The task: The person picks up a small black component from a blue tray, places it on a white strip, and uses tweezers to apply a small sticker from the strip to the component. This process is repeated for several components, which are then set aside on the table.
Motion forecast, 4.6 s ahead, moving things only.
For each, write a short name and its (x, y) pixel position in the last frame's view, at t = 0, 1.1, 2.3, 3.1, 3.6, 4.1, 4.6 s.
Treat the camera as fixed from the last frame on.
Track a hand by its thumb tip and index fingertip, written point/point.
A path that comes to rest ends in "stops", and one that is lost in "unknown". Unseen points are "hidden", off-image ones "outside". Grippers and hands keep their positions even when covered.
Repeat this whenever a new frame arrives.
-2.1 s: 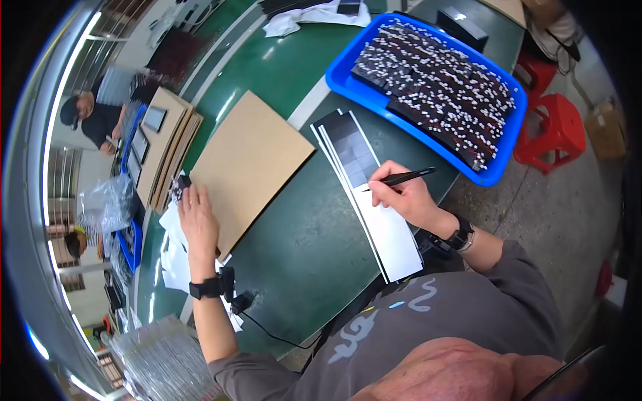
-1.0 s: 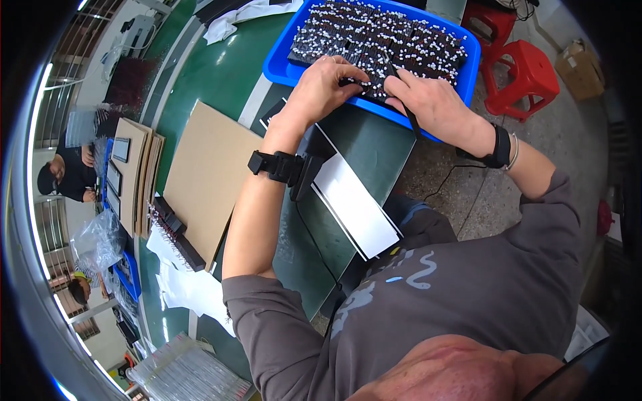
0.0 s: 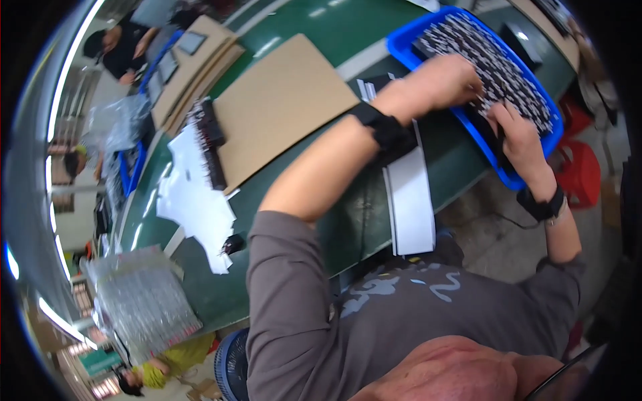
black tweezers: (500, 140) (320, 50) (433, 152) (428, 183) (438, 189) (450, 219) (479, 168)
long row of black wired components: (480, 118) (332, 72) stops
small stack of black wired components: hidden hidden (374, 158) (390, 177) (385, 171) (373, 154) (355, 156)
left hand: (473, 98)/(477, 93) (313, 68)/(307, 61) (377, 170)/(370, 140) (393, 190)/(396, 159) (396, 185)/(394, 155) (380, 167)/(375, 137) (349, 155)/(351, 133)
right hand: (494, 119)/(493, 114) (341, 58)/(329, 60) (404, 150)/(405, 158) (396, 191)/(409, 173) (408, 188)/(419, 176) (426, 209)/(434, 201) (452, 158)/(445, 154)

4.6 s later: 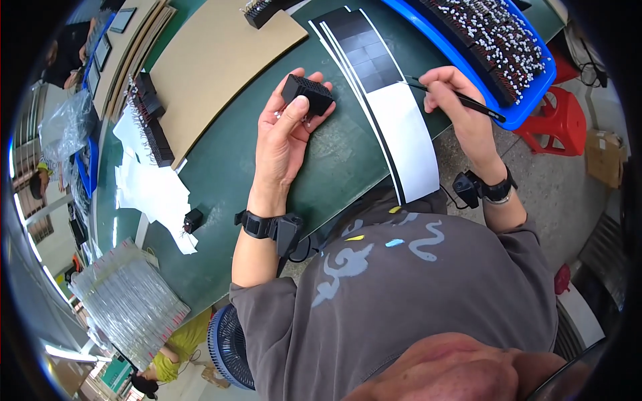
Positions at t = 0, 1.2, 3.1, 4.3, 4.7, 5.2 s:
black tweezers: (465, 100) (449, 76) (442, 78) (463, 80) (428, 71) (425, 70)
small stack of black wired components: (308, 95) (355, 67) (376, 52) (373, 67) (362, 97) (361, 100)
small black wired component: hidden (358, 63) (379, 48) (377, 63) (369, 95) (368, 97)
small black sticker: hidden hidden hidden (401, 90) (372, 93) (368, 95)
left hand: (299, 94)/(301, 69) (372, 80)/(363, 47) (390, 62)/(383, 40) (387, 78)/(382, 52) (370, 110)/(365, 82) (368, 115)/(363, 84)
right hand: (432, 88)/(422, 84) (411, 77)/(413, 78) (402, 77)/(414, 82) (448, 71)/(443, 83) (418, 60)/(411, 80) (415, 59)/(407, 79)

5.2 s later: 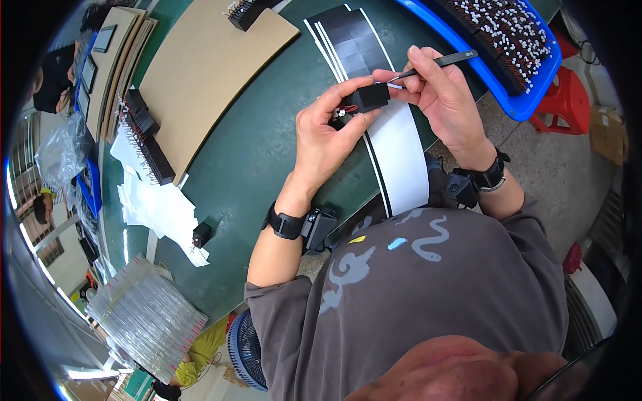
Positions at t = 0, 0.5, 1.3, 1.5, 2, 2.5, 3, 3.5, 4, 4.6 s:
black tweezers: (433, 64) (436, 67) (431, 68) (431, 67) (431, 65) (430, 66) (442, 75) (444, 80) (446, 87) (431, 73)
right hand: (421, 53)/(414, 75) (422, 55)/(415, 75) (418, 56)/(414, 77) (415, 57)/(416, 80) (411, 56)/(415, 81) (409, 57)/(414, 81) (419, 63)/(414, 77) (411, 74)/(410, 81) (414, 81)/(417, 92) (412, 63)/(411, 84)

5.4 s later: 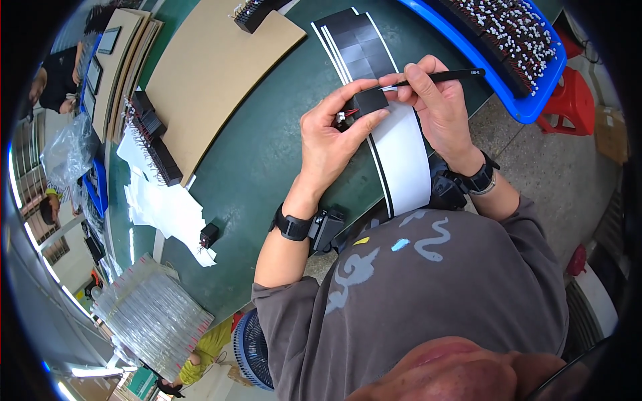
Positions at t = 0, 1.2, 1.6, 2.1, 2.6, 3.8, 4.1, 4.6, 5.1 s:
black tweezers: (435, 77) (475, 120) (462, 114) (445, 108) (406, 155) (436, 92) (440, 94) (436, 89) (448, 73)
small stack of black wired components: (366, 103) (364, 101) (360, 98) (357, 91) (315, 80) (357, 72) (357, 72) (357, 73) (362, 83)
small black wired component: (371, 100) (369, 98) (366, 94) (380, 74) (426, 72) hidden hidden hidden hidden
small black wired component: hidden hidden hidden (360, 89) (316, 74) (360, 68) (360, 68) (360, 69) (365, 78)
small black sticker: hidden hidden hidden hidden hidden (375, 108) (375, 108) (375, 108) (386, 89)
left hand: (383, 117)/(371, 85) (382, 114)/(371, 85) (374, 110)/(365, 81) (367, 103)/(354, 77) (327, 81)/(312, 58) (375, 81)/(362, 58) (375, 82)/(361, 58) (375, 83)/(361, 58) (381, 94)/(366, 64)
right hand: (414, 69)/(412, 83) (436, 90)/(423, 83) (383, 143)/(377, 128) (396, 93)/(404, 82) (394, 138)/(398, 130) (393, 91)/(406, 96) (396, 95)/(410, 98) (393, 96)/(408, 98) (431, 63)/(431, 80)

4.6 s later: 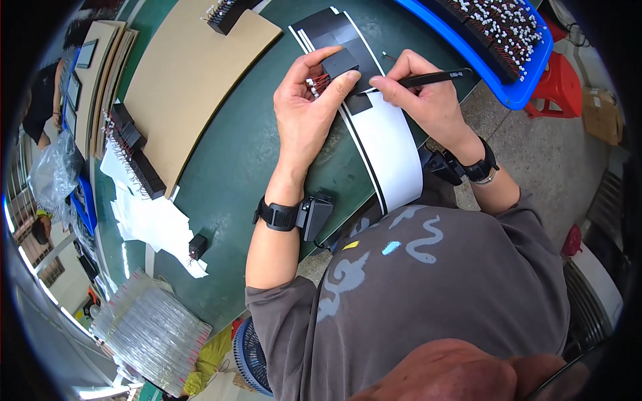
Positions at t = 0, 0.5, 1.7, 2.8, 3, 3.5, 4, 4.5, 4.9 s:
black tweezers: (421, 79) (434, 62) (421, 46) (406, 99) (445, 108) (431, 153) (441, 108) (430, 80) (430, 83)
small stack of black wired components: (337, 67) (343, 78) (351, 80) (348, 83) (342, 81) (313, 67) (351, 72) stops
small black wired component: (340, 63) (345, 72) (355, 76) (354, 79) (389, 61) (404, 58) stops
small black wired component: hidden hidden hidden hidden (344, 77) (313, 63) (355, 68) stops
white strip of black stickers: (373, 110) (373, 110) (373, 110) (373, 110) (373, 110) (369, 106) (366, 121) stops
small black sticker: (358, 103) (369, 82) (357, 76) hidden hidden hidden hidden hidden hidden
left hand: (357, 77)/(341, 52) (363, 88)/(346, 58) (367, 95)/(352, 63) (361, 98)/(349, 69) (358, 92)/(345, 62) (335, 74)/(317, 50) (369, 83)/(353, 56) stops
right hand: (376, 89)/(392, 90) (415, 52)/(415, 70) (394, 35)/(405, 59) (373, 90)/(373, 78) (393, 80)/(404, 70) (392, 129)/(395, 112) (405, 117)/(398, 111) (384, 81)/(399, 88) (382, 86)/(399, 92)

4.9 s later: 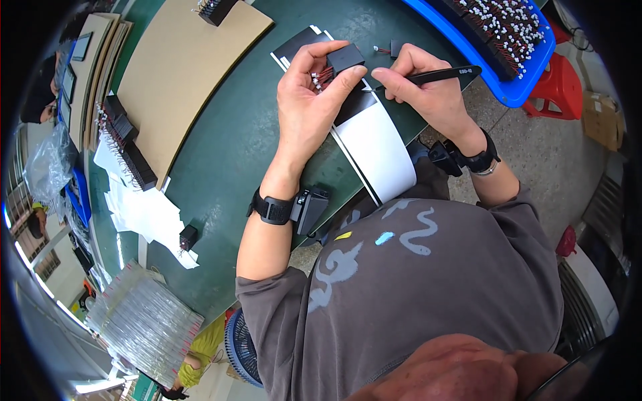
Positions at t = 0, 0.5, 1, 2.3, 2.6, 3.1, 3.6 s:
black tweezers: (427, 76) (425, 72) (456, 96) (429, 48) (428, 48) (412, 89) (449, 83)
small stack of black wired components: (342, 62) (344, 62) (348, 66) (354, 74) (354, 75) (349, 78) (344, 72)
small black wired component: (345, 58) (347, 59) (351, 63) (360, 71) (358, 72) (356, 73) (408, 40)
small black sticker: (363, 99) (364, 99) (373, 116) (361, 69) (360, 71) hidden hidden
left hand: (361, 72)/(346, 48) (362, 73)/(347, 48) (366, 78)/(353, 51) (371, 88)/(357, 58) (373, 89)/(358, 56) (364, 89)/(353, 61) (364, 83)/(353, 57)
right hand: (377, 77)/(395, 84) (376, 74)/(395, 82) (420, 84)/(418, 97) (404, 29)/(410, 57) (401, 31)/(408, 58) (374, 87)/(377, 71) (414, 58)/(424, 49)

